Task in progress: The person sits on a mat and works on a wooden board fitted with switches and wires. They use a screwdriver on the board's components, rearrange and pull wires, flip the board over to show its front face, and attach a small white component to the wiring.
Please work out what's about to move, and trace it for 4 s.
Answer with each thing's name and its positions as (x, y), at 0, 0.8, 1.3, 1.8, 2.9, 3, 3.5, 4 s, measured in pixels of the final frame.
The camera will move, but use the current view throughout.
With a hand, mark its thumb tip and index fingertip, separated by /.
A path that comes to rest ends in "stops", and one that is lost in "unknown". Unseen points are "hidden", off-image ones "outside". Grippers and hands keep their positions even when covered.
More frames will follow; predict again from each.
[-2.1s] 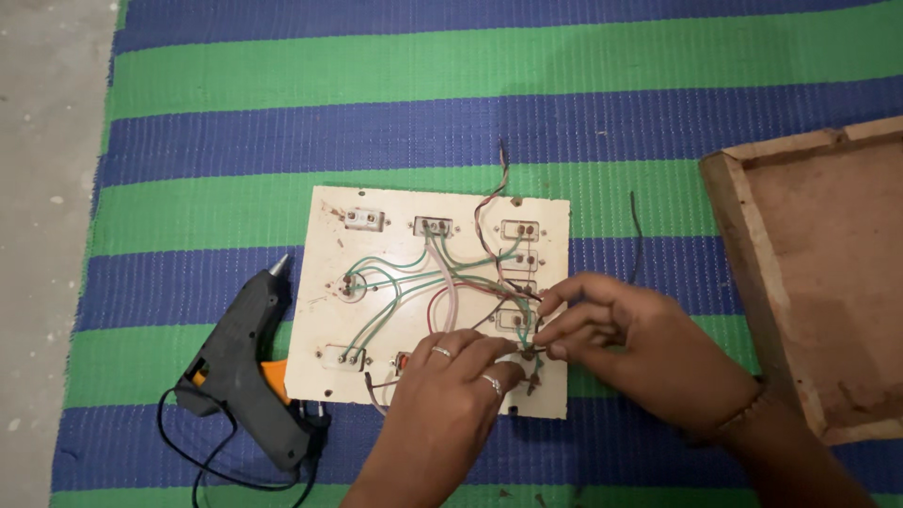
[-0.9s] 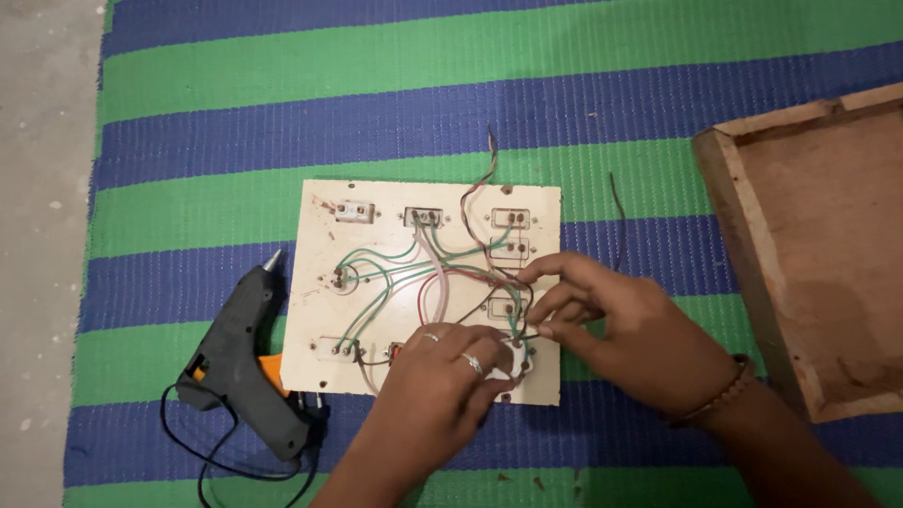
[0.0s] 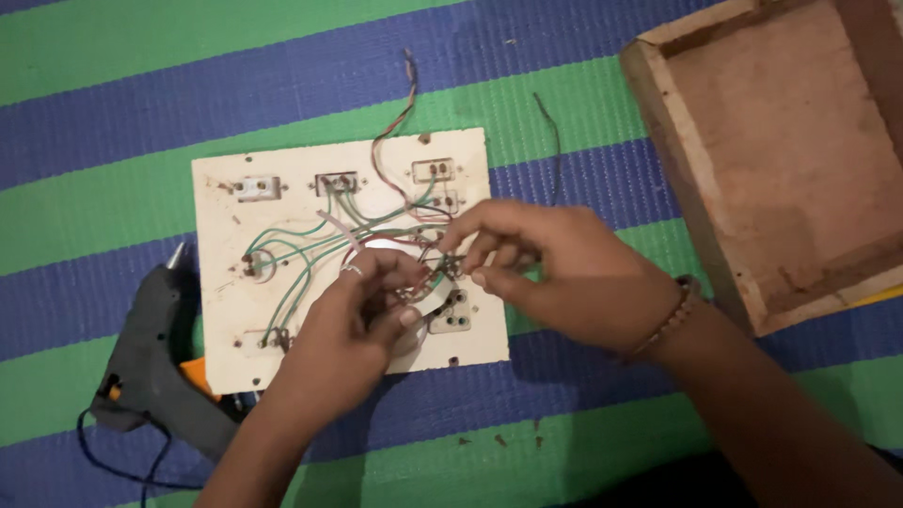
small white switch: (430, 295) (442, 296) (449, 299) (436, 289) (439, 287) stops
pale pinkish-white wire: (353, 246) (388, 369) (389, 375) (395, 375) (403, 364) stops
left hand: (414, 315)/(417, 277) (429, 290)/(437, 283) (448, 315)/(440, 287) (448, 326)/(412, 310) (427, 314)/(418, 287) (428, 313)/(418, 287) (431, 314)/(427, 291) (430, 312)/(428, 294)
right hand: (482, 281)/(449, 246) (471, 304)/(438, 266) (473, 297)/(462, 276) (456, 282)/(448, 265) (462, 284)/(451, 264) (465, 288)/(442, 259) (468, 275)/(449, 254) (467, 277)/(434, 244)

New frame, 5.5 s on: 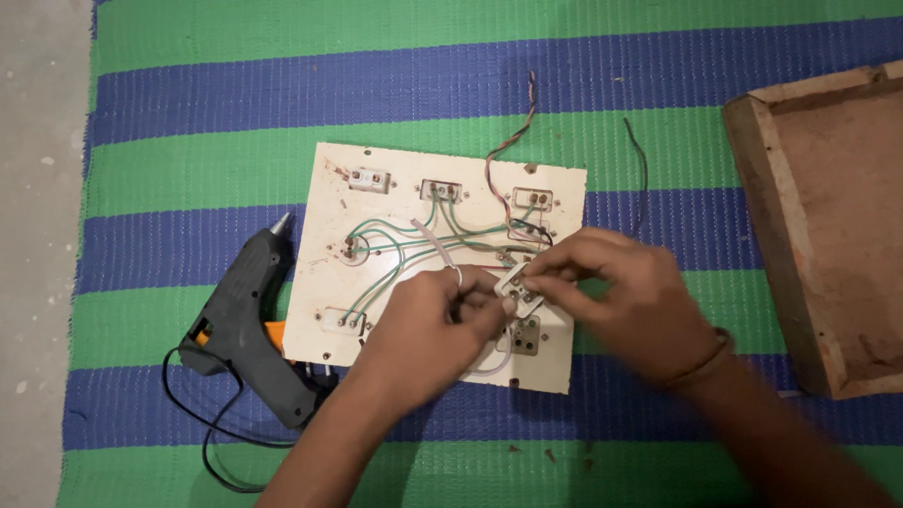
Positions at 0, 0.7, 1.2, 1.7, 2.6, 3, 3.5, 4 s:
left hand: (504, 309)/(498, 318) (502, 308)/(498, 310) (508, 299)/(501, 281) (508, 295)/(506, 282) (504, 290)/(509, 280) (504, 289)/(508, 279) (504, 287)/(511, 278) (511, 281)/(515, 278)
right hand: (529, 286)/(532, 274) (542, 281)/(533, 269) (542, 281)/(531, 272) (538, 286)/(534, 274) (610, 272)/(615, 264) (638, 271)/(651, 257) (531, 296)/(536, 277) (536, 294)/(547, 276)

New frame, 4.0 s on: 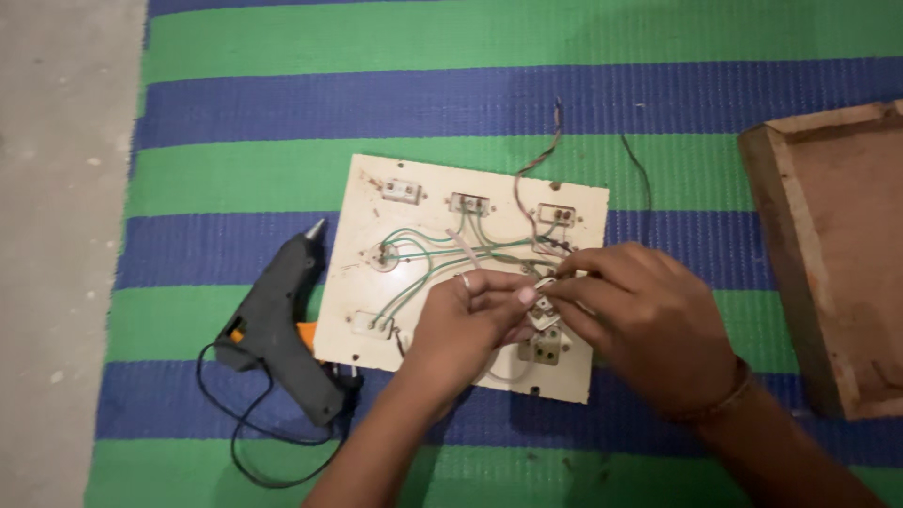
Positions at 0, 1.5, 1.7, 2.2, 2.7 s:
right hand: (555, 306)/(566, 289) (560, 317)/(562, 281) (557, 335)/(560, 306) (547, 333)/(550, 274) (549, 340)/(537, 289)

